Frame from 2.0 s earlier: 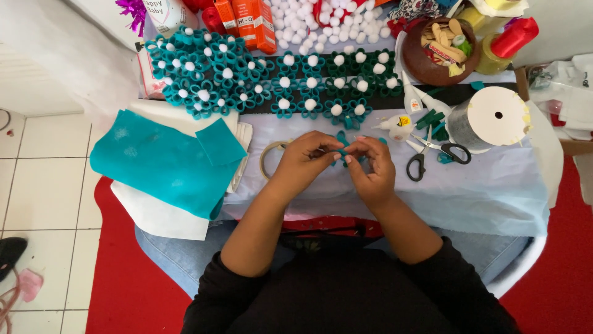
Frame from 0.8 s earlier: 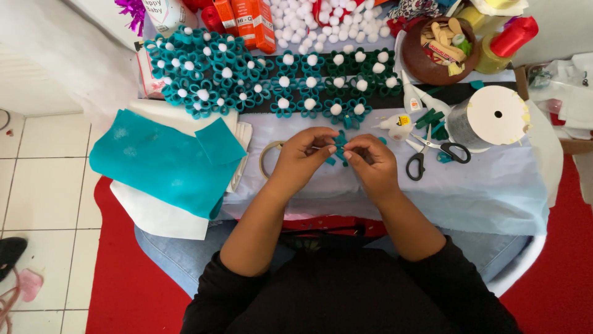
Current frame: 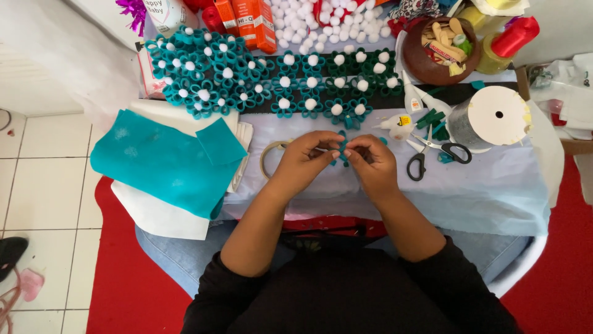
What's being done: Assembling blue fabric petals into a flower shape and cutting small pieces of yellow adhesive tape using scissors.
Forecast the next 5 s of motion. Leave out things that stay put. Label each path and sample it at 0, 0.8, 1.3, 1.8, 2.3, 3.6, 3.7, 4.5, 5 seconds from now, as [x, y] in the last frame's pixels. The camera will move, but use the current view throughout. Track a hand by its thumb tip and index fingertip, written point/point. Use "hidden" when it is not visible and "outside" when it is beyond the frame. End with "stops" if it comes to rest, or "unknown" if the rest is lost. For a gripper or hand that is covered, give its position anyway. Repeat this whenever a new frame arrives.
left hand: [339, 152]/[341, 137] [338, 150]/[343, 137] [336, 149]/[340, 135] [337, 150]/[341, 144] [337, 148]/[340, 142] [337, 151]/[343, 153] stops

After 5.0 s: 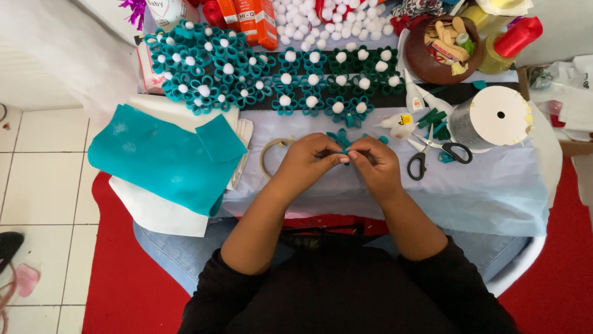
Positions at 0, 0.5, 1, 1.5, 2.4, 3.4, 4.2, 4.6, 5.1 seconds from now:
roll of yellow tape: [277, 158] [277, 158] [277, 158] [277, 158] [277, 158] [277, 158] [285, 145] [268, 144] [287, 141]
black-handled scissors: [433, 149] [433, 149] [433, 149] [433, 149] [433, 149] [433, 149] [429, 162] [436, 162] [454, 164]
thin teal felt strip: [347, 154] [351, 143] [332, 134] [347, 140] [359, 183] [419, 144] [421, 152] stops
left hand: [345, 156]/[343, 152] [331, 144]/[339, 137] [322, 141]/[335, 131] [324, 141]/[333, 136] [355, 171]/[364, 167] [311, 163]/[315, 142] [287, 153]/[292, 128] [289, 152]/[298, 129] [290, 148]/[299, 118]
right hand: [350, 150]/[349, 151] [375, 142]/[366, 152] [376, 141]/[378, 137] [352, 142]/[356, 135] [443, 132]/[433, 151] [415, 154]/[419, 152] [422, 168]/[444, 145] [428, 167]/[443, 148] [445, 168]/[464, 151]

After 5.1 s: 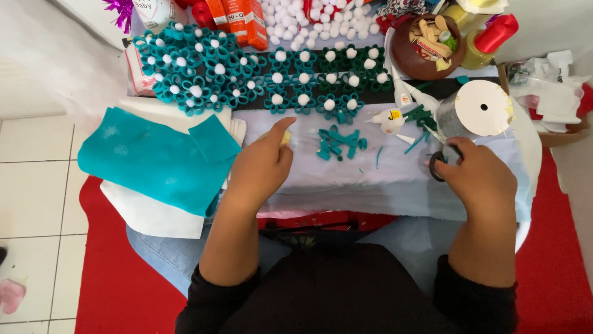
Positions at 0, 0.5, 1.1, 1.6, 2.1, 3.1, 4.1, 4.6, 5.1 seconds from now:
roll of yellow tape: [281, 139] [309, 150] [313, 156] [284, 127] [285, 125] [283, 131] [296, 135] [297, 137] [304, 139]
black-handled scissors: [441, 155] [362, 172] [338, 168] [334, 164] [336, 165] [334, 161] [332, 165] [327, 173] [331, 193]
left hand: [283, 147]/[290, 117] [309, 161]/[313, 116] [316, 168]/[322, 121] [326, 157]/[327, 152] [317, 145]/[318, 144] [311, 153]/[313, 154] [315, 156]/[320, 156] [318, 168]/[321, 167] [323, 176]/[323, 174]
right hand: [433, 160]/[450, 143] [350, 189]/[358, 154] [343, 185]/[343, 157] [346, 175]/[346, 145] [345, 175]/[347, 146] [347, 169]/[343, 140] [347, 172]/[343, 143] [337, 188]/[335, 154] [349, 212]/[330, 189]

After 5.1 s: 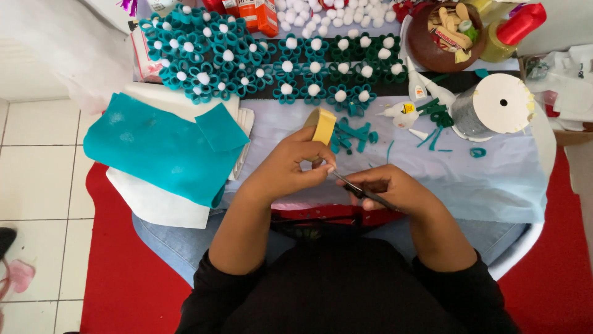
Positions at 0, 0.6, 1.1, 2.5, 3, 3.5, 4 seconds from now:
roll of yellow tape: [319, 130] [315, 126] [311, 122] [332, 148] [332, 146] [332, 146] [324, 140]
black-handled scissors: [357, 190] [359, 187] [358, 181] [364, 162] [364, 160] [364, 159] [374, 151]
left hand: [336, 168]/[335, 167] [334, 156]/[341, 153] [330, 146]/[333, 147] [341, 169]/[338, 174] [341, 168]/[338, 173] [341, 170]/[337, 173] [334, 157]/[338, 158]
right hand: [360, 207]/[340, 182] [388, 182]/[344, 189] [379, 189]/[342, 185] [350, 174]/[355, 148] [350, 171]/[356, 145] [352, 172]/[357, 147] [368, 160]/[372, 136]

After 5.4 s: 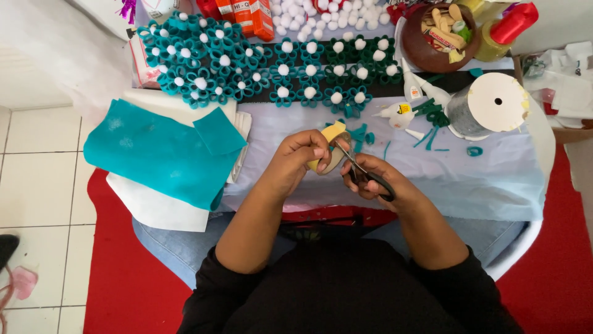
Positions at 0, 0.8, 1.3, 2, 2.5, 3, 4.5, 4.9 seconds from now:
roll of yellow tape: [327, 146] [333, 150] [323, 137] [324, 133] [327, 150] [327, 148] [336, 154] [333, 149]
black-handled scissors: [359, 171] [359, 174] [356, 169] [345, 177] [347, 182] [347, 188] [363, 165] [359, 160]
left hand: [324, 149]/[327, 153] [325, 153]/[329, 156] [326, 139]/[332, 144] [334, 142]/[339, 141] [334, 156]/[336, 157] [332, 152]/[337, 152] [345, 173]/[352, 171] [342, 166]/[347, 165]
right hand: [365, 186]/[343, 169] [367, 187]/[340, 173] [372, 180]/[340, 173] [344, 191]/[332, 171] [342, 202]/[338, 171] [349, 209]/[343, 176] [352, 176]/[355, 153] [347, 172]/[352, 146]

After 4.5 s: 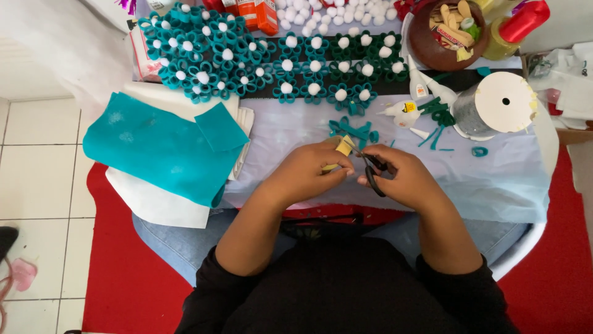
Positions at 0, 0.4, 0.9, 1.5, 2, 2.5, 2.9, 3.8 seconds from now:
roll of yellow tape: [339, 151] [336, 146] [332, 139] [331, 139] [329, 139] [334, 144] stops
black-handled scissors: [366, 163] [362, 158] [374, 146] [374, 151] [367, 154] [361, 156] stops
left hand: [348, 171]/[355, 170] [345, 164]/[350, 163] [342, 153]/[346, 156] [338, 152]/[345, 154] [336, 152]/[341, 154] [346, 157]/[346, 159] [346, 158]/[346, 160] [340, 161]/[347, 162]
right hand: [355, 174]/[358, 151] [349, 170]/[355, 144] [364, 158]/[364, 140] [361, 161]/[363, 144] [354, 169]/[358, 146] stops

